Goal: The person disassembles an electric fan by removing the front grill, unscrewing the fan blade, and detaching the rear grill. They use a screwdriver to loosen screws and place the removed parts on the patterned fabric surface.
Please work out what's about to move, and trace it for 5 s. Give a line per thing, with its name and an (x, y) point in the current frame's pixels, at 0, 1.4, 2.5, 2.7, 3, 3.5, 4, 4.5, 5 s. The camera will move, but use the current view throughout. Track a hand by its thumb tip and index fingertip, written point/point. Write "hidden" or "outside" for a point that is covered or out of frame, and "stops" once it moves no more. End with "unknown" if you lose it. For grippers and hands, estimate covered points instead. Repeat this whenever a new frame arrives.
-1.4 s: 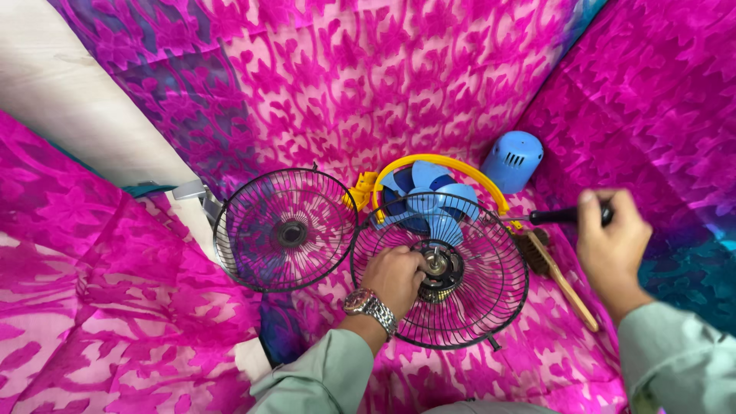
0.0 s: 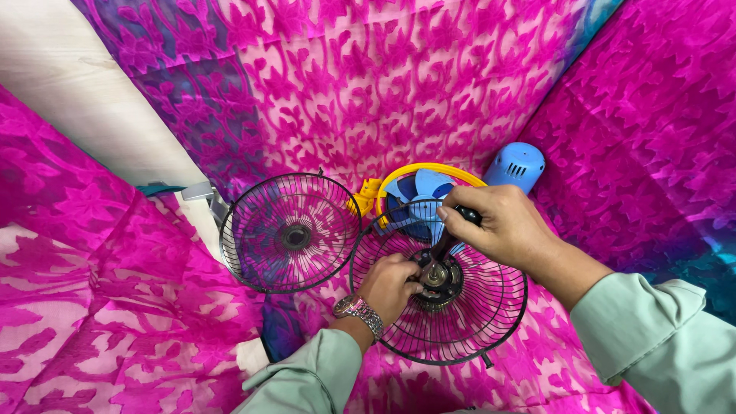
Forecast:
black-handled screwdriver: (449, 237) (430, 235) (433, 232) (438, 237) (436, 236) (440, 237) (444, 239) (441, 239) (437, 239)
left hand: (419, 288)/(418, 277) (436, 303)/(426, 271) (448, 308)/(436, 260) (449, 307)/(435, 259) (450, 302)/(438, 254) (442, 304)/(439, 257) (428, 304)/(434, 259) (422, 303)/(436, 262) (421, 302)/(433, 261)
right hand: (443, 215)/(448, 210) (426, 233)/(415, 220) (425, 237)/(421, 217) (429, 222)/(448, 203) (429, 225)/(421, 212) (432, 226)/(427, 213) (436, 225)/(433, 210) (435, 229)/(417, 207) (434, 226)/(424, 211)

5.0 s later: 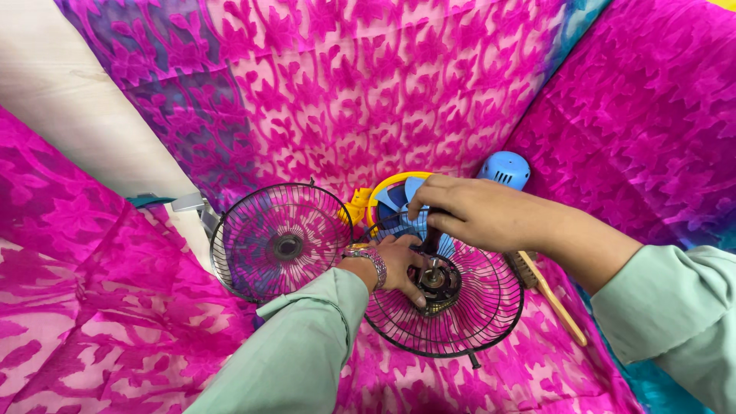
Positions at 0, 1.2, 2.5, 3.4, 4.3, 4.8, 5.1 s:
right hand: (429, 225)/(419, 213) (432, 220)/(429, 216) (434, 247)/(415, 224) (426, 228)/(440, 217) (430, 227)/(433, 209) (437, 240)/(420, 212) (426, 223)/(432, 207)

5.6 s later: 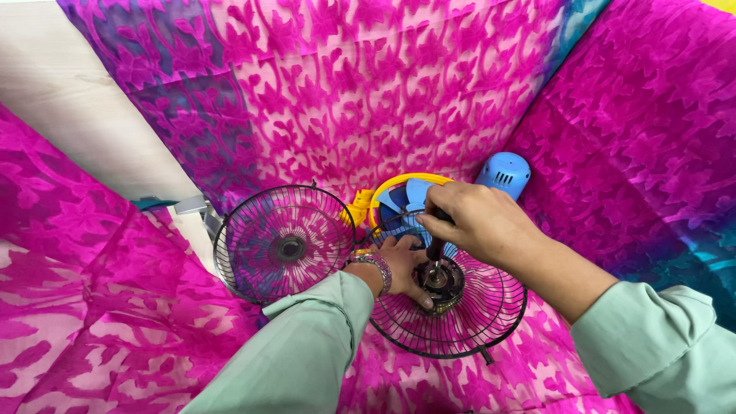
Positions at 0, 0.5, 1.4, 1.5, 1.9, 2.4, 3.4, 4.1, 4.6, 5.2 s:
black-handled screwdriver: (437, 244) (436, 237) (437, 235) (437, 236) (442, 236) (439, 230) (518, 291) (514, 294) stops
black wire grill with motor: (438, 282) (439, 280) (439, 279) (438, 279) (440, 279) (443, 280) (440, 275) (407, 280) (413, 278) (417, 273)
curved yellow plastic band: (424, 176) (424, 176) (424, 176) (424, 176) (424, 176) (424, 176) (424, 176) (424, 176) (424, 176) (433, 162)
left hand: (428, 312)/(432, 260) (428, 312)/(430, 260) (432, 311)/(431, 259) (430, 310)/(434, 258) (433, 310)/(434, 260) (436, 313)/(437, 263) (443, 271)/(435, 271) (417, 273)/(405, 270) (360, 240)/(344, 235) (366, 228)/(360, 228)
right hand: (427, 229)/(439, 216) (432, 233)/(444, 204) (437, 228)/(414, 202) (436, 230)/(424, 210) (432, 232)/(419, 195) (429, 221)/(437, 200) (527, 310)/(534, 285) (477, 286)/(469, 274) (500, 238)/(499, 246) (512, 210)/(519, 207)

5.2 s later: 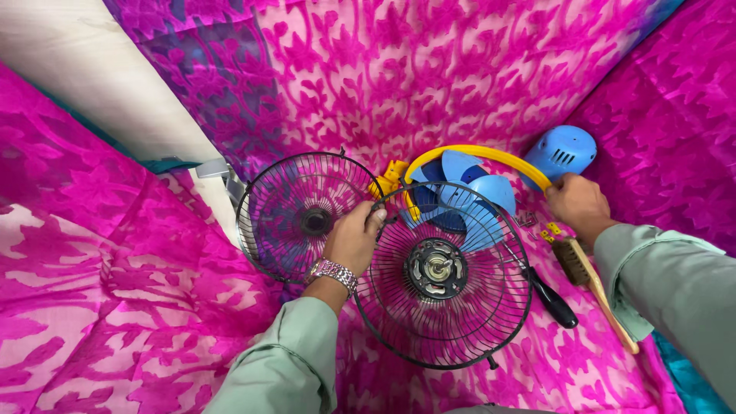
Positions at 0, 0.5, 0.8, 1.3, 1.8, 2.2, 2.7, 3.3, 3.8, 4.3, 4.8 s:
black wire grill with motor: (438, 273) (436, 276) (429, 283) (429, 283) (424, 283) (423, 280) (429, 280) stops
curved yellow plastic band: (474, 149) (508, 60) (490, 21) (324, 65) (206, 239) (292, 275) (308, 277) (348, 315) (354, 340) (361, 355) (372, 363)
left hand: (382, 211)/(376, 208) (384, 210)/(374, 199) (356, 174)/(330, 138) (313, 87)/(312, 42) (224, 192)/(227, 184) (301, 239)/(298, 238) (320, 236)/(316, 234) (343, 235)/(343, 236) (382, 192)/(378, 200) (397, 187)/(391, 192) (401, 185)/(397, 188)
right hand: (548, 191)/(555, 188) (593, 131)/(605, 135) (584, 85)/(599, 87) (477, 66)/(495, 40) (445, 219)/(448, 179) (478, 217)/(462, 194) (489, 220)/(476, 199) (489, 224)/(475, 198) (492, 222)/(474, 194) (488, 226)/(474, 194) (568, 231)/(558, 215)

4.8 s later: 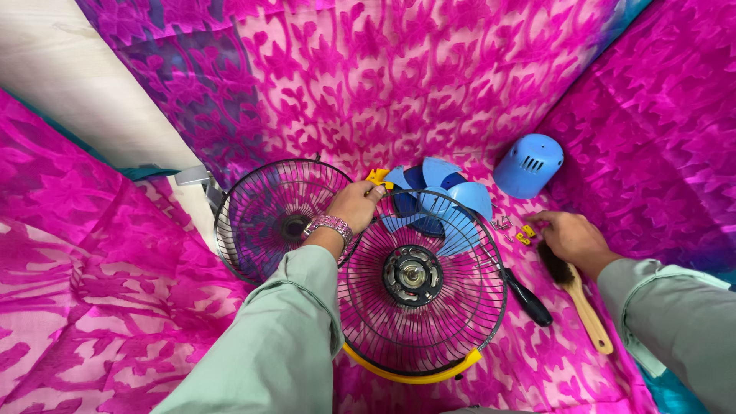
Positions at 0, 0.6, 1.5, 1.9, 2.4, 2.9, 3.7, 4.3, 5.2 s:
small yellow plastic clip: (529, 231) (470, 214) (381, 188) (382, 189) (384, 190) (384, 189) (383, 185) (390, 187) hidden
right hand: (542, 230)/(532, 217) (524, 193)/(528, 185) (389, 187)/(393, 189) (390, 189)/(402, 191) (509, 193)/(508, 184) (519, 229)/(523, 215) (521, 225)/(526, 218) (450, 175)/(451, 172) (396, 182)/(402, 185)

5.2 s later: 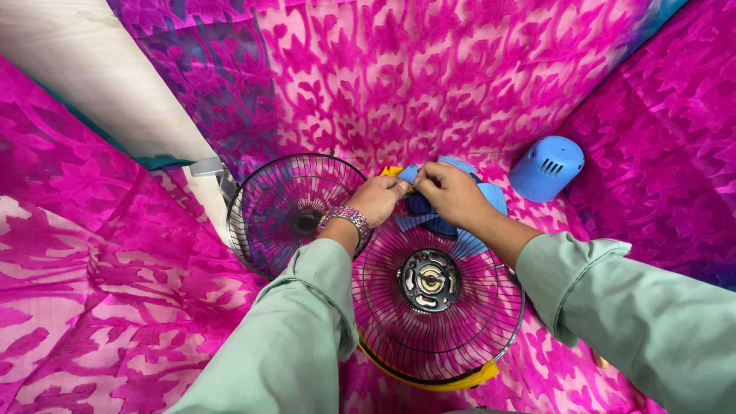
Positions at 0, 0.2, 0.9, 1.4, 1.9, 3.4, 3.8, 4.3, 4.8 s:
black-handled screwdriver: hidden hidden (537, 296) (552, 152) (500, 182) (495, 159) (490, 167) (494, 165) (495, 162)
right hand: (416, 181)/(422, 185) (415, 180)/(421, 183) (534, 315)/(549, 296) (578, 167)/(571, 147) (531, 192)/(520, 174) (556, 130)/(539, 102) (539, 139)/(524, 126) (546, 131)/(524, 123) (548, 126)/(528, 117)

